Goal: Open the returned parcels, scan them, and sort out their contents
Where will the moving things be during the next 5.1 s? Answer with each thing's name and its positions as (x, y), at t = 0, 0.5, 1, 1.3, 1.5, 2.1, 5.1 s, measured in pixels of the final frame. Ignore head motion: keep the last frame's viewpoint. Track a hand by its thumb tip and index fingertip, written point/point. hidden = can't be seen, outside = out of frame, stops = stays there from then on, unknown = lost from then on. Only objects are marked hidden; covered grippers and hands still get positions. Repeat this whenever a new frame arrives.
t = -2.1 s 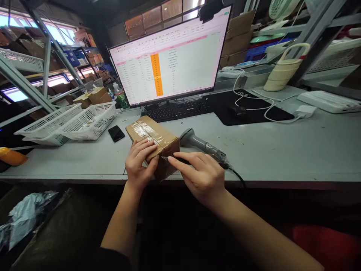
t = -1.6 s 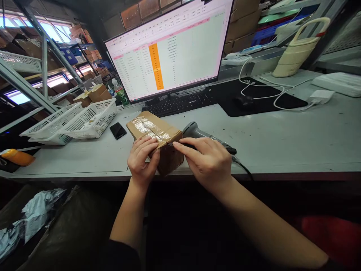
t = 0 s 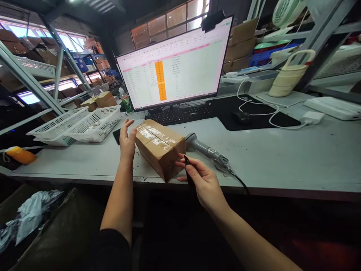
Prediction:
brown cardboard box with 'beauty' print: (160, 148) (151, 156) (141, 156) (138, 157) (144, 156) (150, 157) hidden
black craft knife: (189, 172) (184, 130) (167, 140) (174, 138) (186, 129) (238, 141) (238, 141)
left hand: (136, 128)/(138, 125) (135, 164)/(134, 162) (134, 158)/(134, 160) (134, 157)/(134, 159) (131, 155)/(133, 158) (144, 144)/(146, 138) unknown
right hand: (185, 164)/(178, 159) (187, 134)/(178, 125) (140, 153)/(141, 155) (149, 147)/(151, 152) (199, 126)/(193, 130) (166, 148)/(161, 144) (174, 78)/(162, 73)

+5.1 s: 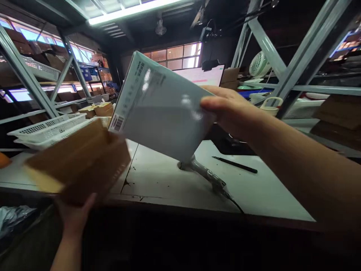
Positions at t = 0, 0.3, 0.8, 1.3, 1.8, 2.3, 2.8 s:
brown cardboard box with 'beauty' print: hidden (50, 163) (65, 157) (68, 158) stops
light blue product box: (164, 108) (151, 167) (149, 174) (149, 174) (144, 179) (137, 181) (146, 177)
grey barcode scanner: (201, 172) (201, 172) (197, 167) (158, 174) (169, 165) (159, 175) (193, 162)
right hand: (192, 105)/(177, 98) (158, 144)/(156, 148) (188, 167)/(187, 151) (154, 183)/(142, 157) (164, 175)/(152, 148) (153, 183)/(140, 155) unknown

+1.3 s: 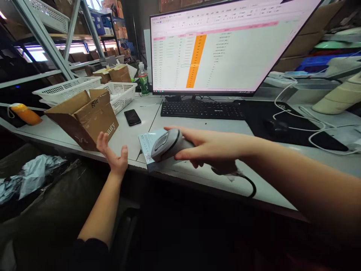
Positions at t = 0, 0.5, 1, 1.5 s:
light blue product box: (151, 148) (162, 150) (154, 152) (166, 149)
grey barcode scanner: (183, 148) (200, 140) (185, 149) (224, 142)
left hand: (125, 147)/(106, 135) (140, 144)/(135, 133) (142, 146)/(140, 137) (157, 173)/(157, 162)
right hand: (178, 157)/(165, 128) (194, 150)/(178, 118) (178, 157)/(163, 125) unknown

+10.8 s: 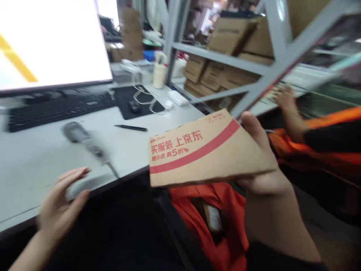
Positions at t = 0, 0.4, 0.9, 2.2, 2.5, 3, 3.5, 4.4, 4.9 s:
grey barcode scanner: (86, 142) (86, 142) (86, 133) (99, 141) (116, 144) (116, 144) (116, 144) (99, 130) (90, 134)
cardboard parcel with red print and shipping label: (209, 151) outside outside outside outside outside outside outside outside
left hand: (94, 187)/(86, 168) outside outside outside outside outside outside outside outside
right hand: (243, 179)/(249, 116) (56, 187)/outside (64, 142)/(71, 128) (56, 151)/(70, 134) (98, 113)/(103, 111) (127, 104)/(131, 100) (128, 105)/(131, 101) (53, 148)/(68, 128) unknown

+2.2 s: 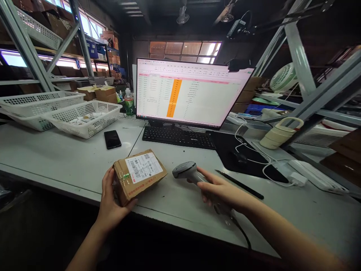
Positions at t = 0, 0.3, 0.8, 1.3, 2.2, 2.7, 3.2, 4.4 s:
grey barcode scanner: (197, 179) (199, 185) (199, 185) (199, 185) (204, 170) (201, 172) (197, 175) (196, 177)
left hand: (134, 196)/(110, 168) (134, 196)/(111, 169) (133, 196)/(112, 170) (133, 197)/(112, 170) (135, 203)/(116, 171) (136, 203)/(115, 172) (135, 201)/(114, 170) (136, 194)/(115, 167)
right hand: (195, 182)/(190, 166) (212, 157)/(208, 154) (231, 155)/(233, 152) (232, 156)/(233, 152) (202, 183)/(195, 163) unknown

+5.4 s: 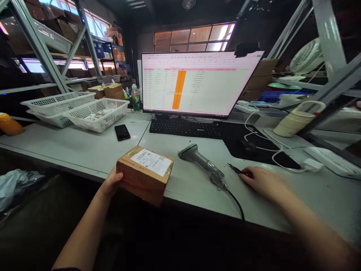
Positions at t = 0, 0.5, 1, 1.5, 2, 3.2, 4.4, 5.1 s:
black craft knife: (239, 172) (200, 169) (191, 183) (188, 198) (186, 196) (182, 234) (194, 180) (190, 180)
cardboard parcel with red print and shipping label: (145, 174) (162, 173) (160, 172) (160, 173) (159, 172) (159, 171) (162, 165) (161, 158)
left hand: (122, 172)/(132, 158) (162, 195)/(156, 164) (162, 186)/(159, 165) (152, 178)/(161, 172) (161, 186)/(164, 180) (146, 158)/(140, 146) (140, 164)/(133, 148) (144, 165)/(138, 150)
right hand: (239, 172)/(242, 176) (197, 173)/(195, 167) (193, 188)/(184, 179) (188, 197)/(177, 191) (185, 197)/(174, 189) (180, 211)/(175, 219) (199, 162)/(190, 162) (192, 160)/(189, 163)

